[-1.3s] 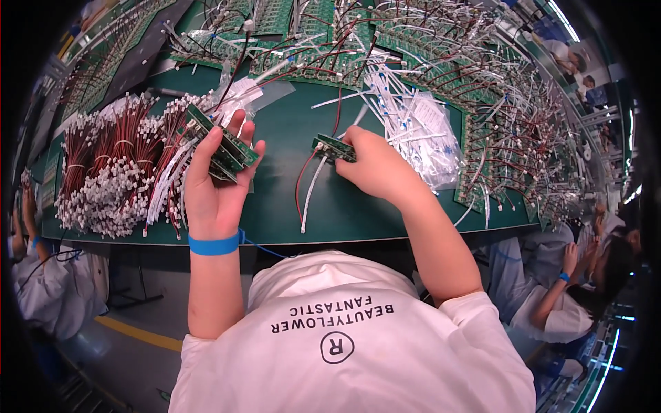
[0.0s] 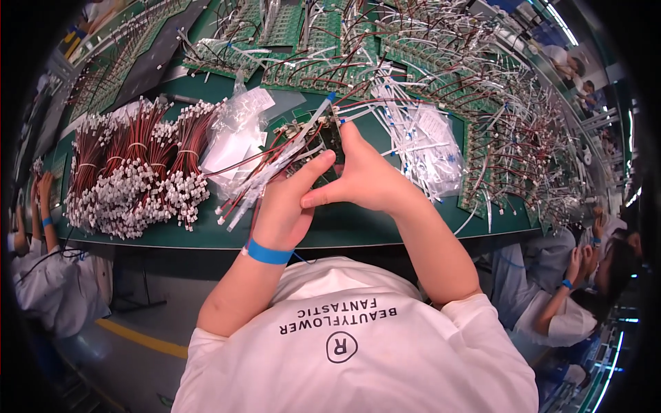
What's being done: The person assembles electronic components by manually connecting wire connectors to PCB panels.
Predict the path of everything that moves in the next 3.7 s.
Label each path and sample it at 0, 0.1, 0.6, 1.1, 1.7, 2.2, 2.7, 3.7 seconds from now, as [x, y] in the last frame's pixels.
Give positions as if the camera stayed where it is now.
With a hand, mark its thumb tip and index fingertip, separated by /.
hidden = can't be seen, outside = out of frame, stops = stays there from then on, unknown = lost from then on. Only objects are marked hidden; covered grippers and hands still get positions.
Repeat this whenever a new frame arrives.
stack of small green circuit boards with wires: [305, 142] [310, 140] [356, 131] [440, 162] [500, 157] [561, 180] [611, 175] [569, 181]
left hand: [326, 155]/[321, 132] [336, 156]/[333, 131] [385, 171]/[378, 142] [417, 218]/[412, 155] [447, 170]/[426, 112] [466, 151]/[431, 79] [460, 47]/[437, 6] [435, 31]/[386, 13]
right hand: [303, 198]/[319, 130] [312, 193]/[326, 127] [344, 161]/[361, 124] [451, 208]/[450, 151] [529, 226]/[528, 163] [552, 218]/[550, 187] [612, 173]/[610, 170] [567, 175]/[568, 178]

